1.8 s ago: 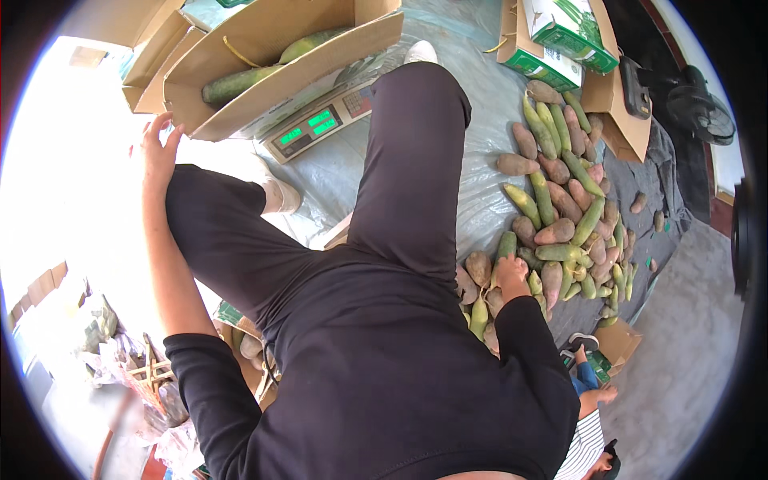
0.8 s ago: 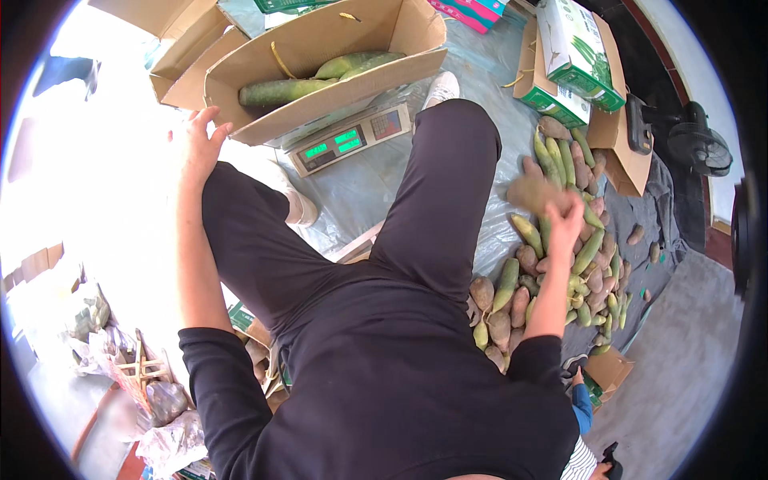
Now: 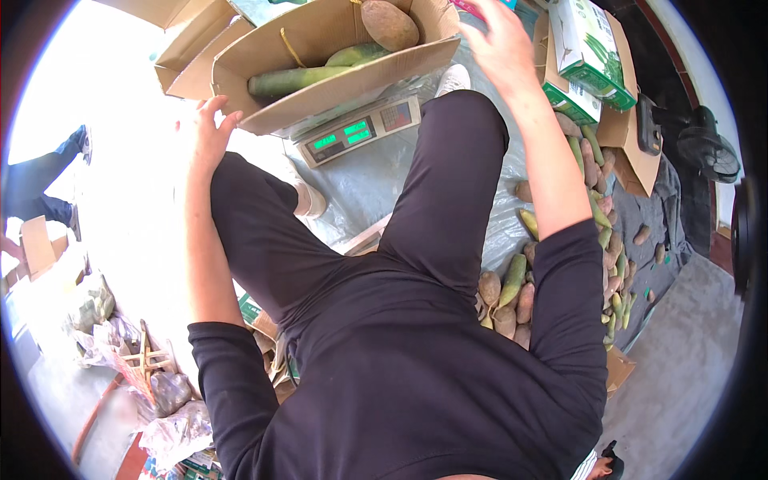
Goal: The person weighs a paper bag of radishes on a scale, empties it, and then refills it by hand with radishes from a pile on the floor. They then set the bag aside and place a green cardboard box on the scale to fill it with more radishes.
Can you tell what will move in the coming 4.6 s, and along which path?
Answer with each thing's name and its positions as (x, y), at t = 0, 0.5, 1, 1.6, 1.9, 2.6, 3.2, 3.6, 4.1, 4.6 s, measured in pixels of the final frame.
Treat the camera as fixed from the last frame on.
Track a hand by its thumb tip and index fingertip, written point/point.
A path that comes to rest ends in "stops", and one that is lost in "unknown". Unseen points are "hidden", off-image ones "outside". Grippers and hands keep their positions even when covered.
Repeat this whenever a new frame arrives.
cardboard box with rope handles: (334, 62) (334, 62) (334, 62) (334, 62) (332, 52) (312, 60) (179, 211) (213, 311) (208, 285) (208, 285)
brown radish: (389, 24) (389, 24) (389, 24) (389, 24) (389, 24) (330, 49) (177, 198) (209, 283) (210, 271) (210, 271)
left hand: (236, 114)/(225, 98) (228, 114)/(218, 97) (227, 109)/(215, 91) (217, 100)/(201, 89) (221, 94)/(210, 96) (226, 114)/(224, 124) (171, 277)/(174, 277) (209, 339)/(209, 342) (200, 339)/(200, 343) (154, 317)/(150, 318)
right hand: (462, 23)/outside (494, 194)/(497, 184) (488, 198)/(492, 189) (500, 34)/(501, 26) (445, 18)/(456, 18) (429, 19)/(440, 25) (225, 135)/(232, 129) (238, 258)/(240, 250) (229, 136)/(235, 129) (483, 50)/(483, 53)

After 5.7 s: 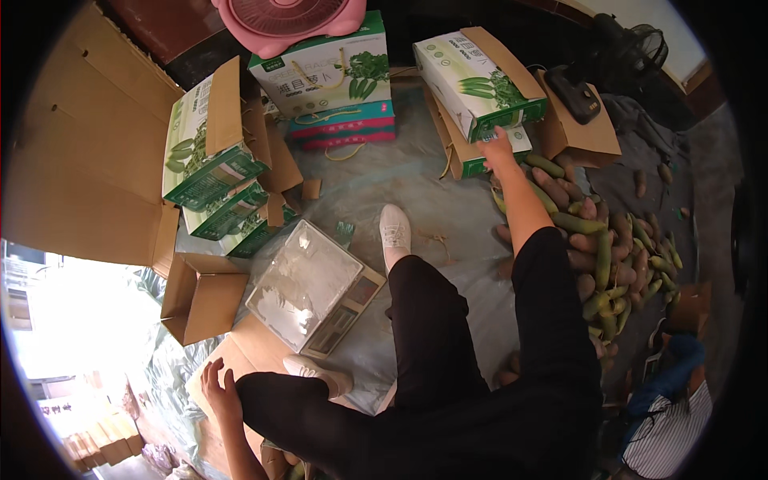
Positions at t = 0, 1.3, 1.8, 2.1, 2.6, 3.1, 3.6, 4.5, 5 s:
green and white printed cardboard box: (478, 84) (456, 85) (458, 144) (440, 162) (366, 211) (229, 320) (263, 311) (277, 306) (286, 300)
left hand: (227, 374)/(220, 363) (223, 374)/(217, 365) (223, 384)/(216, 375) (223, 388)/(216, 380) (222, 400)/(214, 392) (221, 401)/(213, 393) (220, 402)/(213, 394) (218, 399)/(210, 390) (275, 362)/(250, 339)
right hand: (476, 142)/(494, 128) (483, 117)/(486, 124) (488, 191)/(485, 186) (479, 174)/(474, 168) (443, 200)/(430, 180) (312, 299)/(303, 303) (326, 254)/(325, 257) (363, 239)/(358, 227) (490, 303)/(491, 301)

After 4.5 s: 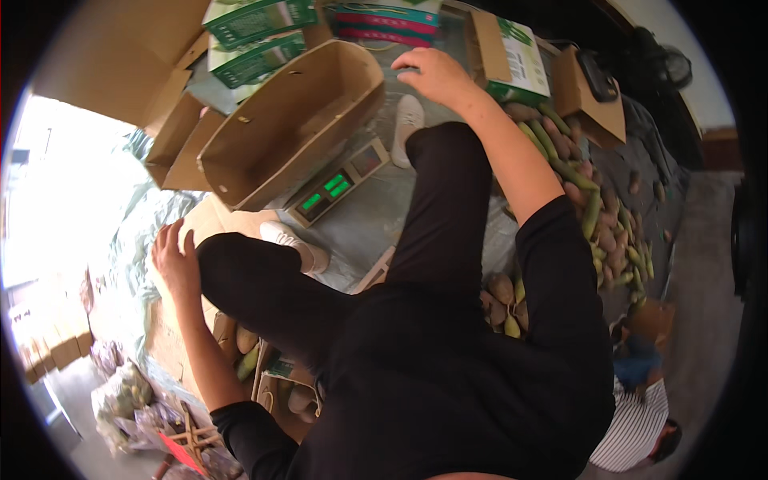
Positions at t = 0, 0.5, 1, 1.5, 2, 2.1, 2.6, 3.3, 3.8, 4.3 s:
brown radish: (500, 288) (500, 288) (501, 287) (502, 287) (496, 281) (495, 279) (498, 279) (503, 163) (329, 78) (332, 122)
left hand: (186, 233)/(179, 222) (267, 190)/(249, 157) (273, 187)/(260, 177) (265, 187)/(258, 182) (269, 188)/(261, 180) (269, 193)/(261, 185) (269, 193)/(264, 183) (270, 193)/(272, 188) stops
right hand: (403, 77)/(399, 69) (480, 210)/(481, 211) (478, 266)/(477, 271) (507, 289)/(508, 285) (494, 291)/(489, 282) (494, 290)/(489, 281) (494, 285)/(492, 281) (505, 179)/(519, 154) (344, 89)/(348, 48) (333, 120)/(332, 111)

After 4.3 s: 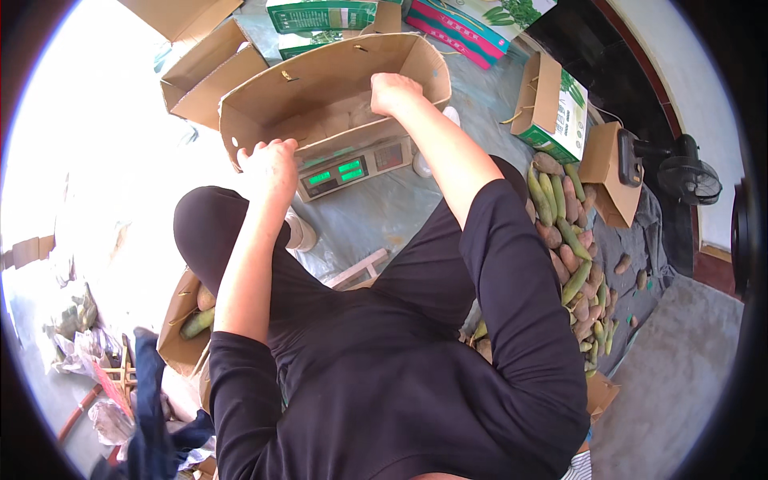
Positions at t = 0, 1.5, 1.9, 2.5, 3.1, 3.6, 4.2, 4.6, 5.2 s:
green and white printed cardboard box: (334, 102) (315, 98) (328, 102) (334, 99) (333, 97) (329, 102) (347, 109) (339, 102) (322, 99)
green radish: hidden (431, 364) (440, 357) (511, 232) (380, 79) (346, 108) stops
left hand: (286, 161)/(289, 153) (262, 149)/(257, 134) (280, 154)/(275, 142) (282, 158)/(288, 148) (287, 157)/(292, 154) (291, 161)/(288, 154) (298, 153)/(291, 137) (288, 150)/(283, 137) (270, 149)/(264, 136)
right hand: (379, 106)/(380, 96) (432, 351)/(434, 337) (433, 357)/(438, 343) (515, 242)/(530, 229) (398, 74)/(409, 55) (398, 80)/(399, 61) (482, 299)/(485, 297) (460, 352)/(462, 349) (454, 335)/(456, 331)

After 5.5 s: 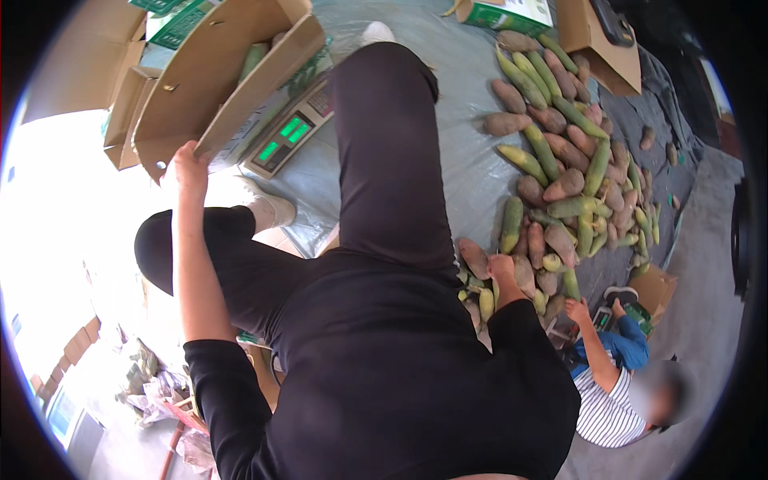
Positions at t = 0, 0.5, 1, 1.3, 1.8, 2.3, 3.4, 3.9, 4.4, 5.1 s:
short pale green radish: (486, 302) (498, 273) (454, 73) outside (168, 127) hidden hidden hidden hidden (230, 125)
green radish: (511, 223) (511, 223) (511, 223) (511, 223) (511, 223) (511, 223) (511, 223) (511, 223) (516, 224) (520, 165)
left hand: (206, 157)/(199, 147) (213, 157)/(211, 148) (214, 154)/(215, 149) (209, 156)/(215, 151) (220, 152)/(218, 149) (214, 154)/(212, 153) (206, 149)/(198, 143) (205, 149)/(198, 142) (211, 156)/(205, 150) (218, 154)/(215, 153)
right hand: (487, 263)/(487, 262) (522, 229)/(518, 229) (563, 68)/(546, 67) unknown

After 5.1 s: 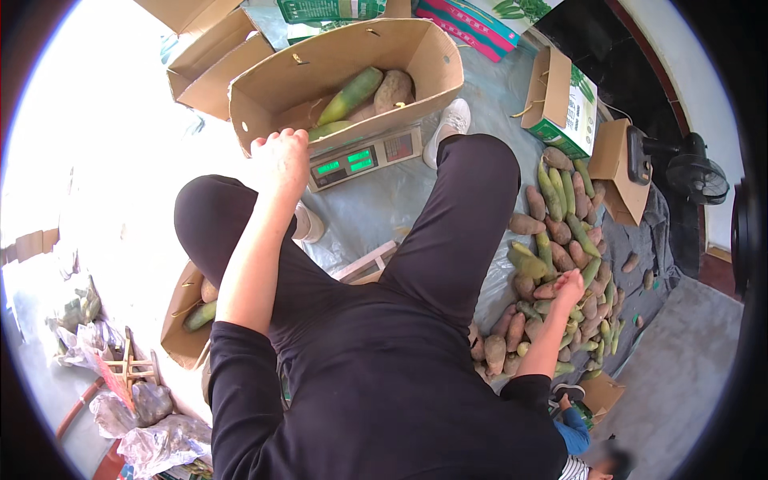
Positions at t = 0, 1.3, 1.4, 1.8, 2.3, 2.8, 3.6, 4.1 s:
green radish: (527, 262) (353, 117) stops
left hand: (303, 150)/(300, 147) (295, 148)/(295, 145) (296, 147)/(294, 145) (300, 147)/(293, 139) (298, 147)/(290, 141) (288, 152)/(278, 150) (296, 154)/(292, 150) (301, 156)/(298, 152)
right hand: (578, 267)/(566, 273) (492, 81)/(484, 84) (511, 95)/(502, 96) (518, 215)/(515, 216) (498, 270)/(495, 272) (510, 250)/(511, 243) (540, 250)/(538, 251) (556, 252)/(559, 246)

